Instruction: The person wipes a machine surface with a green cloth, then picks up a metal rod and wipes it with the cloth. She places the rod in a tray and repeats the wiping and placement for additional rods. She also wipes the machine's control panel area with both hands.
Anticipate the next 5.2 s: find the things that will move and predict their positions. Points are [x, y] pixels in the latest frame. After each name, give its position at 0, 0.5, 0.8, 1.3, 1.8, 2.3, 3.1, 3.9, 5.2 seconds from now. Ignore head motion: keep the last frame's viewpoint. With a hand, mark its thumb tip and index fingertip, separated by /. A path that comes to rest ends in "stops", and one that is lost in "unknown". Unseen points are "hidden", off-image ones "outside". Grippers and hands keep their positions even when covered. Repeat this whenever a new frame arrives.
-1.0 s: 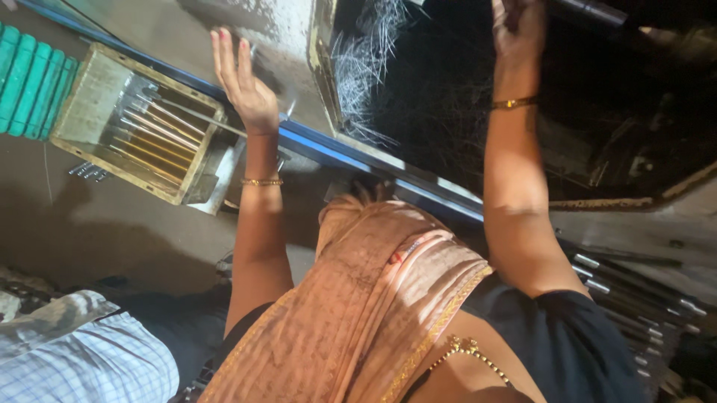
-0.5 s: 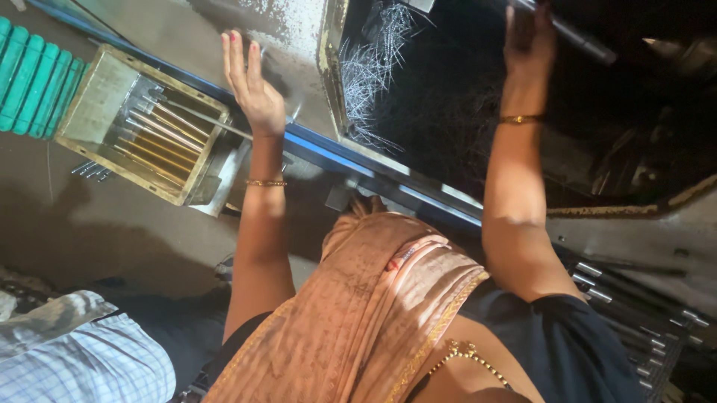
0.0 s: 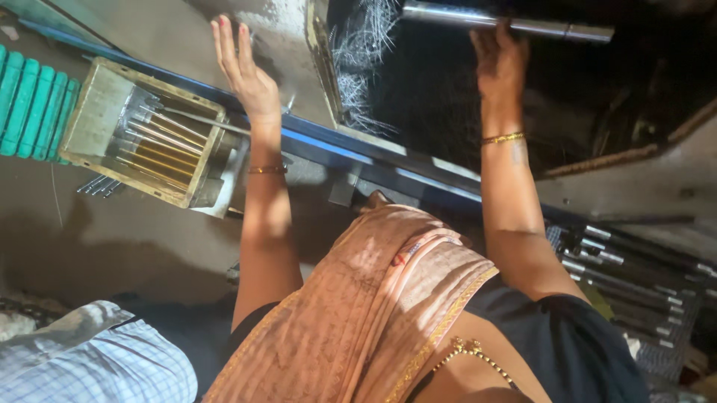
shiny steel rod: [506, 23] [480, 104] [490, 169] [532, 250] [595, 302] [613, 345] [604, 341] stops
dark steel rod with bright ends: hidden hidden hidden hidden hidden [628, 297] [640, 293] [671, 279] [699, 334]
green cloth: [595, 300] [595, 300] [595, 300] [595, 300] [595, 300] [595, 300] [576, 300] [645, 307] [704, 340]
left hand: [242, 50]/[240, 14] [285, 80]/[263, 41] [419, 183]/[423, 153] [484, 240]/[489, 226] [536, 301]/[553, 282] [557, 326]/[569, 310] [607, 288]/[608, 269] [634, 251]/[626, 250] [602, 319]/[605, 318]
right hand: [502, 10]/outside [450, 112]/[464, 92] [454, 173]/[469, 156] [498, 250]/[515, 237] [578, 292]/[588, 286] [614, 331]/[611, 327] [583, 307]/[609, 305] [677, 306]/[687, 310] [698, 340]/outside

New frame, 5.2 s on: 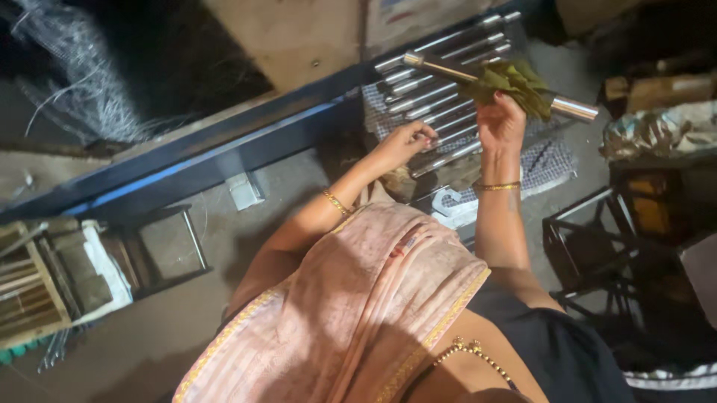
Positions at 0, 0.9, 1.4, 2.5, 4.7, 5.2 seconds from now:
dark steel rod with bright ends: [501, 86] [288, 125] [183, 14] outside hidden hidden
green cloth: [510, 87] [279, 128] [174, 18] outside hidden hidden
left hand: [431, 138]/[436, 134] [200, 181]/[200, 171] outside outside outside outside
right hand: [496, 93]/[505, 66] [290, 148]/[271, 104] [180, 30]/outside outside unknown

